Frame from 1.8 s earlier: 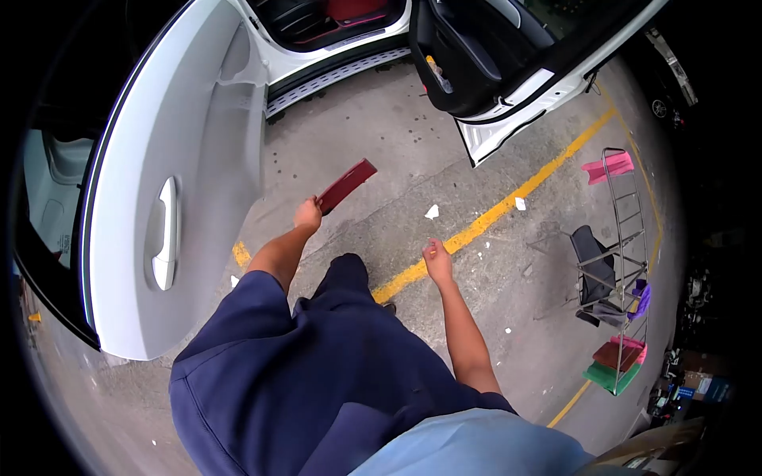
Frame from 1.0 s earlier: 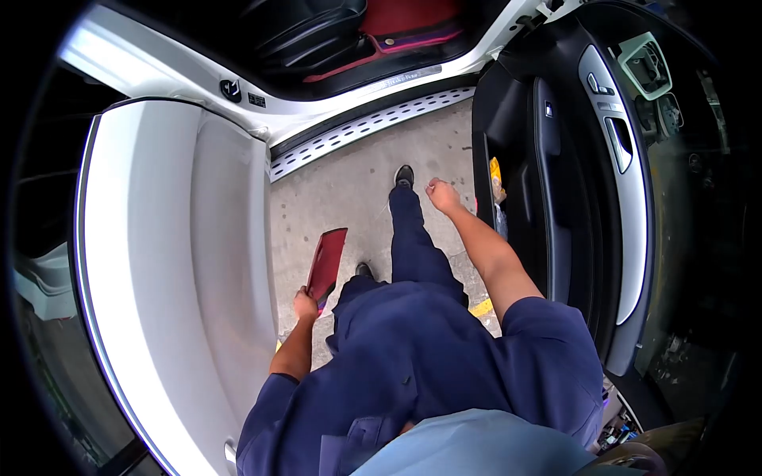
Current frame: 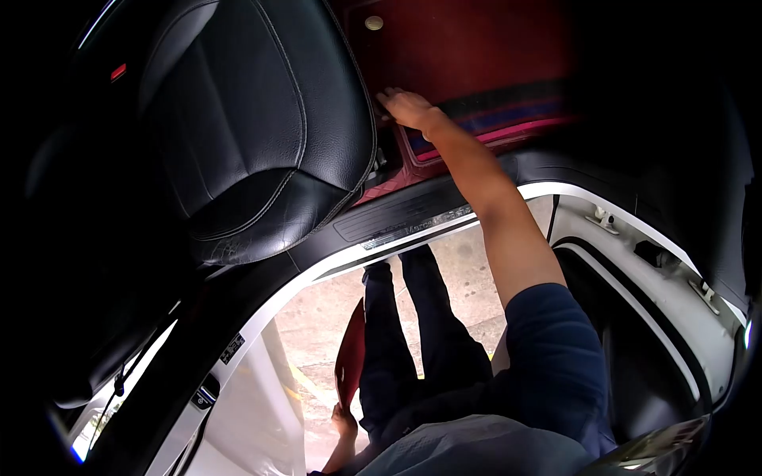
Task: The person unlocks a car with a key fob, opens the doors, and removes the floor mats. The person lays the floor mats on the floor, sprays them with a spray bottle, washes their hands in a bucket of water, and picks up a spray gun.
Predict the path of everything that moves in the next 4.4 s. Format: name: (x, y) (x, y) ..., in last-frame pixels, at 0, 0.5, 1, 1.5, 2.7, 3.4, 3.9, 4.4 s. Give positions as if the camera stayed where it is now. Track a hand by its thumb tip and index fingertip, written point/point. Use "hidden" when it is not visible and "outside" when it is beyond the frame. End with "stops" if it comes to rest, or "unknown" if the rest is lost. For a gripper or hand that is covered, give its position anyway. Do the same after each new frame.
small red floor mat: (350, 355) (351, 347) (355, 346) (356, 345) (354, 338) (352, 335) (347, 336) (347, 355)
large red floor mat: (464, 65) (464, 65) (464, 65) (464, 65) (472, 59) (511, 76) (494, 62) (465, 150)
left hand: (345, 403)/(345, 405) (348, 398)/(347, 401) (351, 397)/(351, 400) (355, 394)/(354, 398) (353, 388)/(353, 391) (354, 385)/(354, 389) (348, 384)/(344, 387) (344, 389)/(340, 390)
right hand: (388, 112)/(384, 101) (390, 111)/(376, 99) (386, 109)/(377, 97) (396, 104)/(388, 93) (418, 86)/(407, 77) (463, 91)/(475, 96) (447, 116)/(446, 108) (412, 267)/(409, 260)

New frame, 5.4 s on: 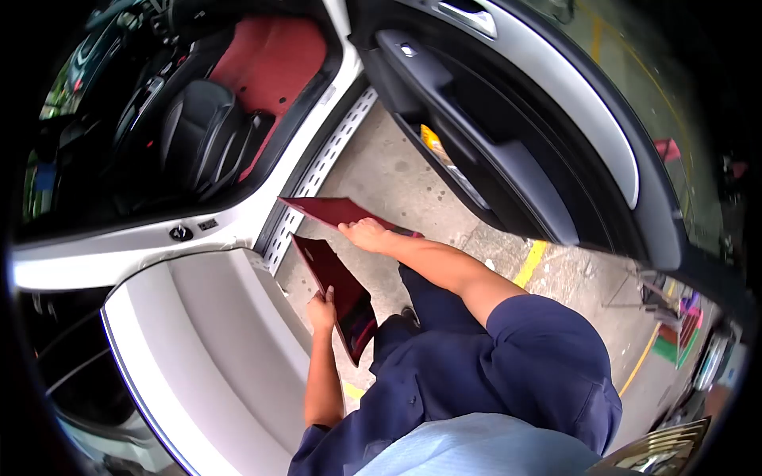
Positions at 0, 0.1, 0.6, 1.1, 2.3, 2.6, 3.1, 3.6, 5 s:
small red floor mat: (339, 295) (359, 301) (483, 343) (607, 332) (606, 66) (581, 5) outside outside outside
large red floor mat: (345, 214) (370, 225) (504, 355) (619, 337) (617, 79) (602, 26) outside outside outside
left hand: (332, 287)/(328, 296) (347, 289)/(342, 298) (497, 339)/(485, 346) (618, 321)/(609, 326) (611, 55)/(609, 60) outside/(584, 1) outside outside outside
right hand: (354, 234)/(352, 229) (377, 252)/(375, 246) (503, 347)/(504, 342) (616, 335)/(615, 331) (613, 61)/(612, 61) (590, 2)/(589, 2) outside outside outside

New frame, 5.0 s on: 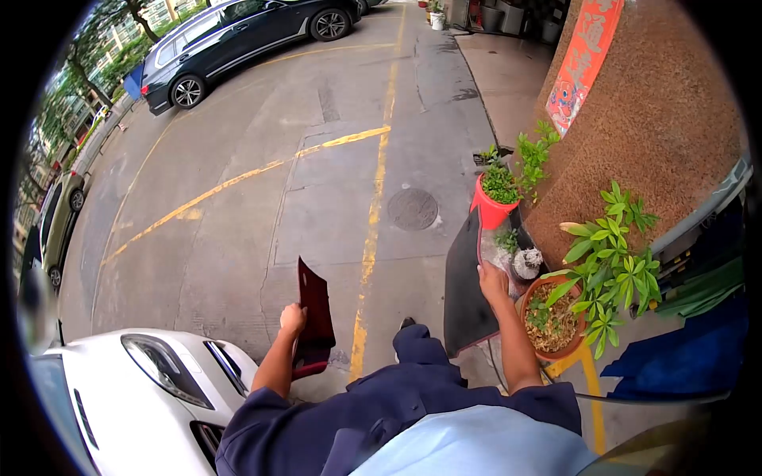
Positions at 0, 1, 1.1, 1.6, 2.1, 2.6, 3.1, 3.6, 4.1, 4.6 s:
small red floor mat: (313, 321) (372, 103) (385, 91) (449, 72) (496, 63) (530, 70) (558, 73) (581, 85) (600, 99) (603, 115)
large red floor mat: (468, 286) (477, 52) (487, 47) (531, 47) (566, 58) (591, 67) (612, 77) (628, 87) (628, 101) (622, 128)
left hand: (307, 307)/(301, 309) (388, 74)/(383, 75) (401, 64)/(397, 65) (465, 47)/(461, 48) (511, 43)/(508, 43) (546, 51)/(544, 52) (570, 59)/(568, 59) (593, 73)/(592, 74) (609, 85)/(608, 85) (606, 103)/(604, 104)
right hand: (482, 265)/(486, 266) (492, 50)/(494, 52) (498, 46)/(500, 48) (538, 47)/(540, 49) (572, 58)/(573, 59) (599, 68)/(600, 69) (619, 78)/(619, 79) (635, 87)/(635, 87) (625, 105)/(625, 105) (631, 143)/(631, 145)

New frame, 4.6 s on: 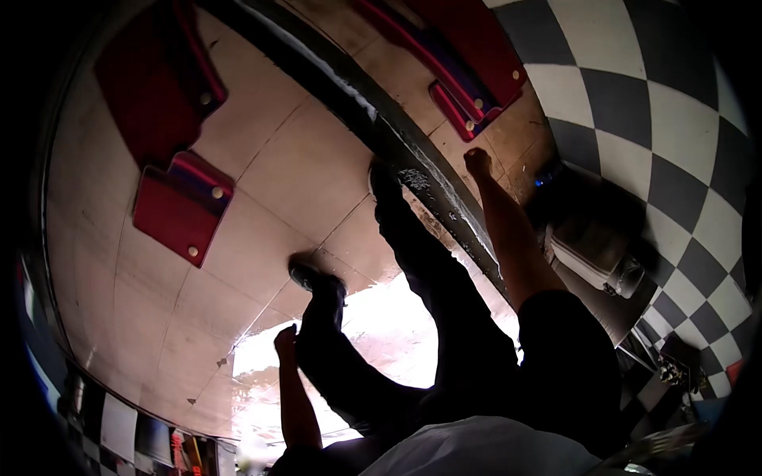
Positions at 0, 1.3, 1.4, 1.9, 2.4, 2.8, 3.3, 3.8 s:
large notched red floor mat: (458, 48) (447, 88) (416, 89) (219, 214) (201, 303) (214, 300) stops
small red floor mat: (457, 113) (507, 119) (498, 126) (378, 203) (285, 214) stops
left hand: (283, 327)/(284, 325) (468, 125)/(464, 130) (457, 146)/(453, 142) (236, 423)/(238, 419) (225, 410)/(226, 406) (297, 424)/(302, 421) outside/(301, 474) outside
right hand: (465, 157)/(466, 155) (483, 146)/(487, 144) (484, 156)/(487, 156) (417, 335)/(418, 322) (362, 358)/(363, 351) (372, 401)/(371, 396) (251, 458)/(248, 453) outside

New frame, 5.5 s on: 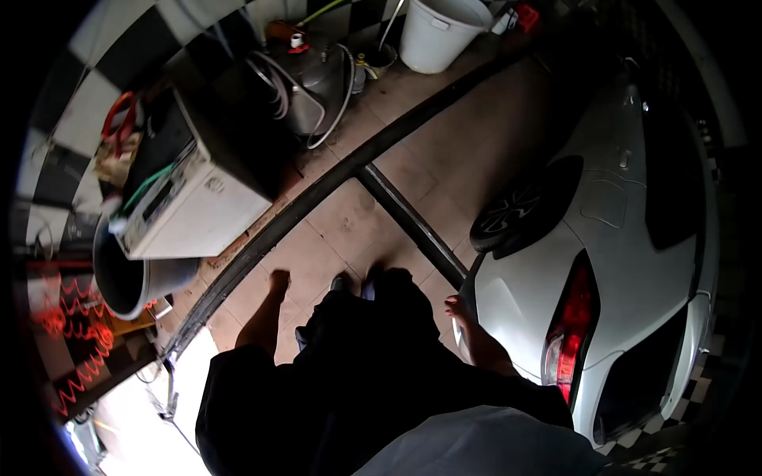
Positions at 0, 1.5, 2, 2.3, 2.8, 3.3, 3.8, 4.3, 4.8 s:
white and yellow pump spray bottle: (368, 67) (400, 61) (462, 192) (434, 340) (418, 461) outside outside outside outside
left hand: (290, 278)/(290, 281) (395, 48)/(390, 40) (453, 193)/(458, 199) (454, 307)/(456, 320) (419, 456)/(418, 465) outside outside outside outside
right hand: (445, 300)/(445, 299) (392, 79)/(397, 82) (417, 202)/(418, 208) (394, 313)/(390, 317) (399, 438)/(393, 440) outside outside outside outside

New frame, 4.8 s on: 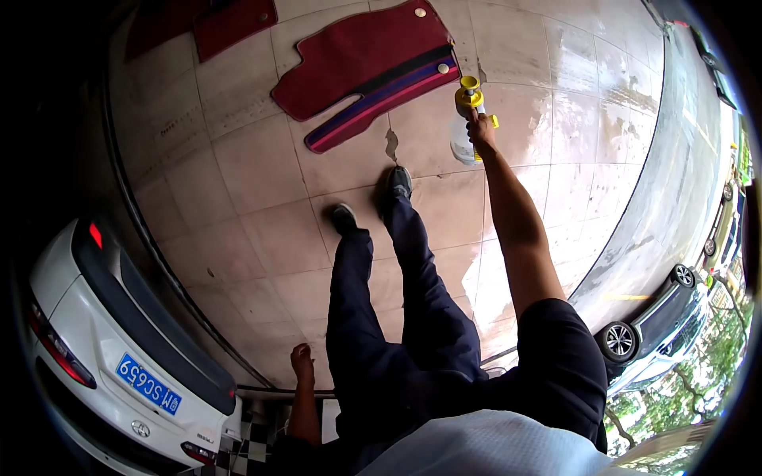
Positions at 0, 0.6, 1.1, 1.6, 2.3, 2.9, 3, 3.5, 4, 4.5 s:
white and yellow pump spray bottle: (468, 124) (464, 189) (431, 193) (402, 135) (465, 196) (361, 149) (340, 133) (191, 94) (225, 49) (219, 5)
left hand: (307, 346)/(307, 344) (312, 305)/(306, 301) (379, 242)/(377, 236) (354, 255)/(351, 251) (355, 252)/(352, 249) (344, 131)/(344, 112) (320, 124)/(326, 107) (170, 84)/(173, 70) (162, 202)/(162, 201) (141, 213)/(145, 216)
right hand: (469, 107)/(469, 121) (467, 181)/(469, 193) (431, 187)/(437, 196) (386, 140)/(402, 145) (455, 186)/(463, 197) (355, 166)/(371, 171) (335, 152)/(351, 158) (192, 116)/(208, 118) (213, 42)/(233, 49) (205, 8)/(222, 12)

